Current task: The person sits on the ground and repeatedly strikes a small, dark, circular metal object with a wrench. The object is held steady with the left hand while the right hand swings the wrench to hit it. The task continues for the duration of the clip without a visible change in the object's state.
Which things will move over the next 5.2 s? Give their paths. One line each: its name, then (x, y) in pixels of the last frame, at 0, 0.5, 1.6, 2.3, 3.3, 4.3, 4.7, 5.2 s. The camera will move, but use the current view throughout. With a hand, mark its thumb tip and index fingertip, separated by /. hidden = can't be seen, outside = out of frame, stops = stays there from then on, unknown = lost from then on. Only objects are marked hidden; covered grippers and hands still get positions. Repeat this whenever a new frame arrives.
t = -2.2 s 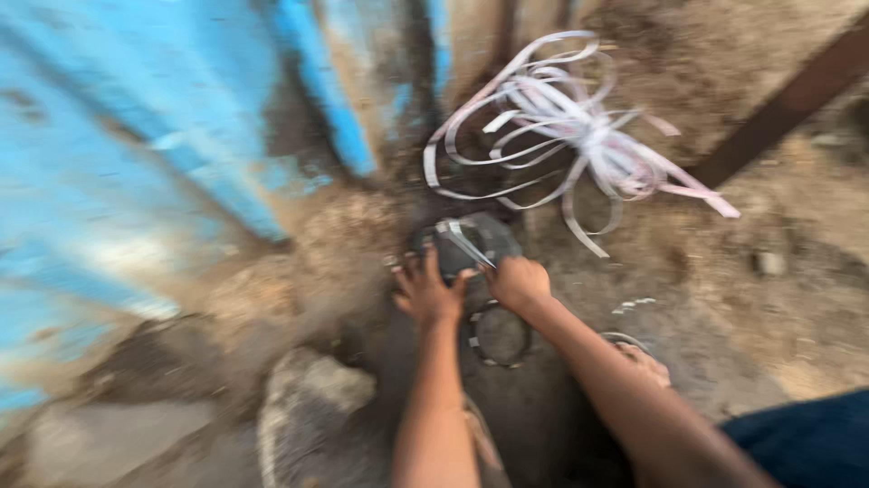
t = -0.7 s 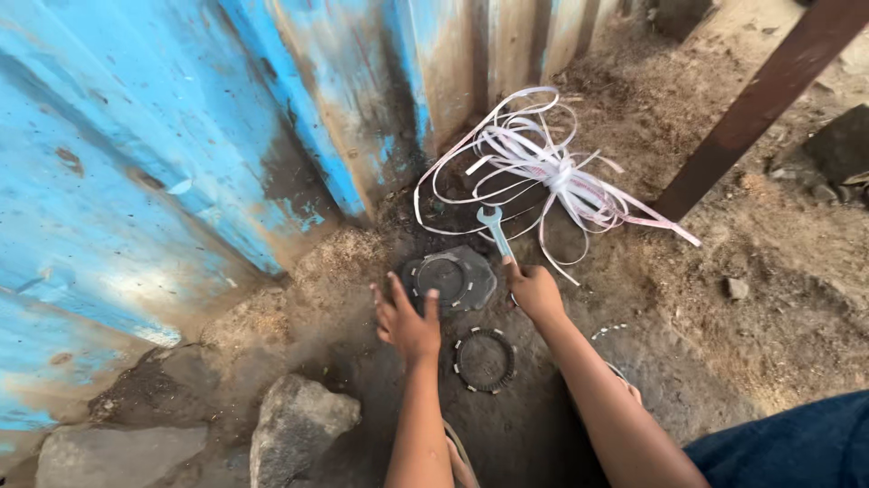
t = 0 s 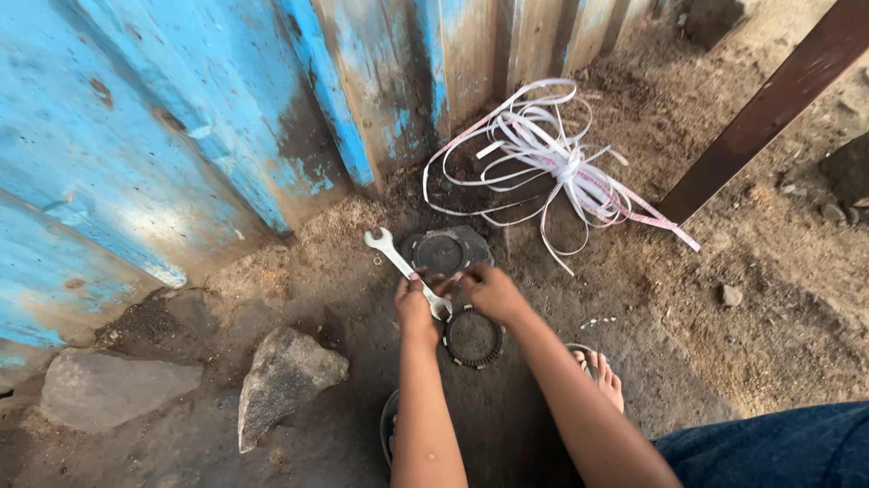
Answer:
silver open-ended wrench: (409, 272) (431, 277) (418, 271) (411, 250) (395, 257) (404, 265) (389, 245) (424, 254)
left hand: (412, 271)/(425, 266) (433, 285)/(439, 275) (418, 281)/(413, 292) (404, 262)/(397, 267) (383, 269)/(383, 269) (392, 273)/(392, 274) (384, 251)/(375, 257) (420, 268)/(437, 272)
right hand: (461, 277)/(461, 274) (470, 282)/(475, 284) (445, 295)/(471, 246) (437, 297)/(464, 245) (442, 300)/(467, 249) (444, 302)/(468, 250) (442, 302)/(466, 250) (486, 225)/(462, 234)

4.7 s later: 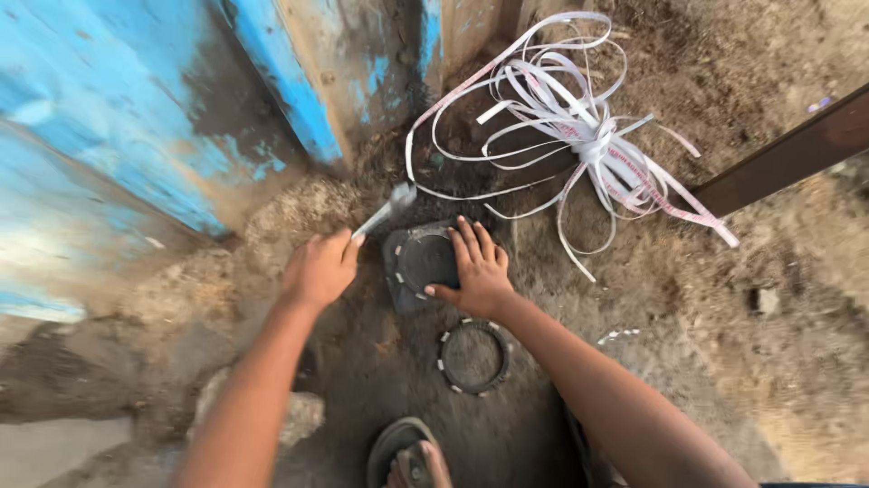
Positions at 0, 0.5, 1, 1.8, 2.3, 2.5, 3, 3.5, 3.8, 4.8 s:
silver open-ended wrench: (364, 228) (408, 242) (406, 237) (457, 239) (336, 282) (362, 285) (381, 279) (393, 283) (384, 281) (387, 274)
left hand: (358, 237)/(347, 241) (404, 261)/(425, 263) (402, 230)/(411, 223) (415, 268)/(433, 264) (329, 276)/(356, 277) (357, 280)/(370, 273) (387, 284)/(386, 270) (397, 287)/(406, 280) stops
right hand: (429, 292)/(455, 229) (485, 207)/(452, 212) (437, 243)/(415, 243) (473, 242)/(460, 269) (462, 252)/(482, 232) (439, 286)/(469, 236) (431, 280)/(465, 227) (423, 282)/(457, 222) (444, 292)/(462, 227) (436, 280)/(450, 215)

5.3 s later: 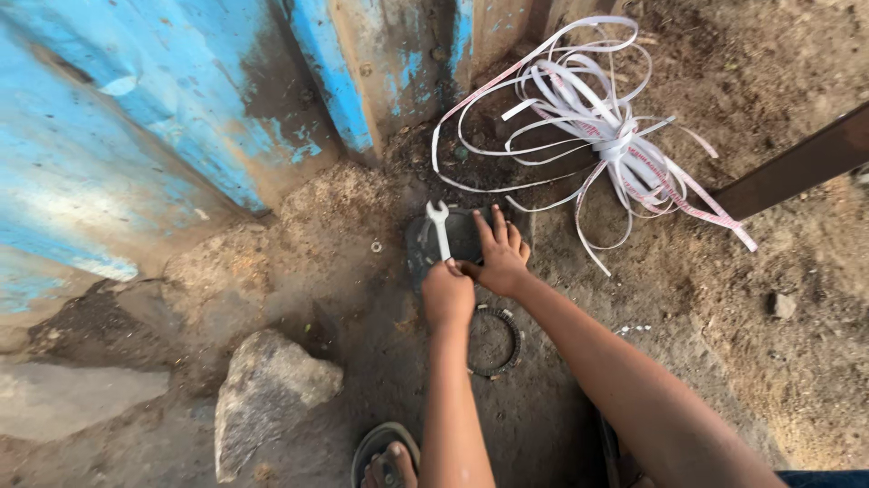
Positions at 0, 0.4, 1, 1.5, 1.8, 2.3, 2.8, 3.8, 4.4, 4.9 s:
silver open-ended wrench: (445, 252) (409, 249) (430, 249) (431, 246) (432, 247) (414, 254) (419, 251) (448, 256) (432, 246) (432, 241)
left hand: (453, 259)/(452, 266) (426, 274)/(432, 275) (446, 272)/(453, 278) (448, 265)/(457, 275) (447, 260)/(451, 264) (427, 271)/(443, 283) (432, 271)/(453, 279) (449, 270)/(446, 276) (436, 258)/(436, 265) (449, 266)/(451, 273)

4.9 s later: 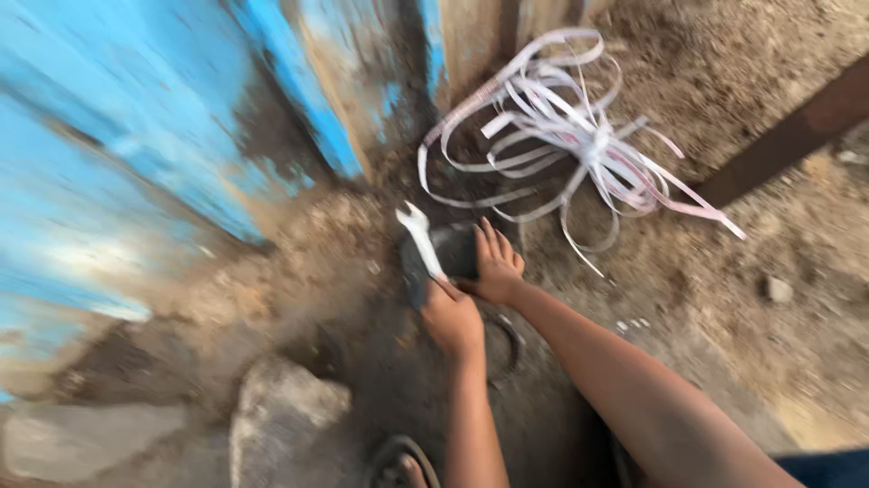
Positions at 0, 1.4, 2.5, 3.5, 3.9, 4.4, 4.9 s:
silver open-ended wrench: (429, 256) (450, 263) (433, 268) (418, 267) (431, 262) (436, 266) (417, 265)
left hand: (447, 279)/(450, 286) (458, 273)/(461, 287) (442, 285)/(447, 291) (427, 282)/(435, 292) (446, 279)/(458, 286) (443, 280)/(447, 280) (435, 274)/(451, 285)

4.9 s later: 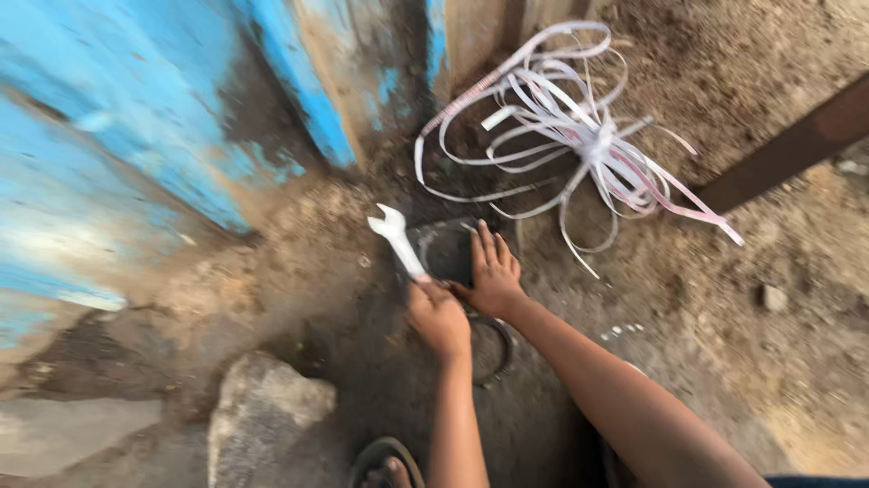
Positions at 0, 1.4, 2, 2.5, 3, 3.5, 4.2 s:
silver open-ended wrench: (410, 260) (443, 265) (423, 255) (411, 263) (406, 262) (432, 257) (446, 255)
left hand: (428, 270)/(444, 282) (443, 271)/(456, 292) (423, 265)/(436, 285) (415, 274)/(428, 264) (413, 278)/(432, 295) (438, 265)/(443, 281) (446, 267)/(452, 282)

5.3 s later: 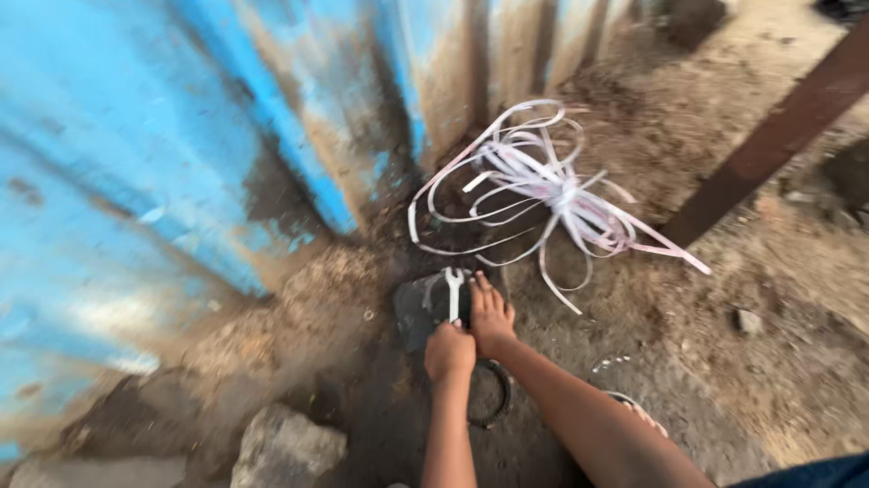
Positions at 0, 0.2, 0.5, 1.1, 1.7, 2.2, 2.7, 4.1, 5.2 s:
silver open-ended wrench: (454, 309) (437, 292) (432, 285) (437, 307) (422, 316) (436, 306) (405, 293) (408, 319) (420, 302)
left hand: (460, 320)/(460, 328) (448, 312)/(449, 315) (438, 297)/(444, 311) (440, 316)/(447, 332) (432, 327)/(443, 340) (447, 319)/(454, 329) (418, 307)/(430, 318) (413, 324)/(431, 340) (422, 311)/(434, 326)
right hand: (465, 334)/(476, 282) (454, 320)/(474, 275) (456, 333)/(476, 275) (452, 335)/(473, 273) (453, 335)/(459, 273) (453, 330)/(460, 273) (453, 328)/(462, 268) (451, 330)/(458, 277) (453, 324)/(459, 275)

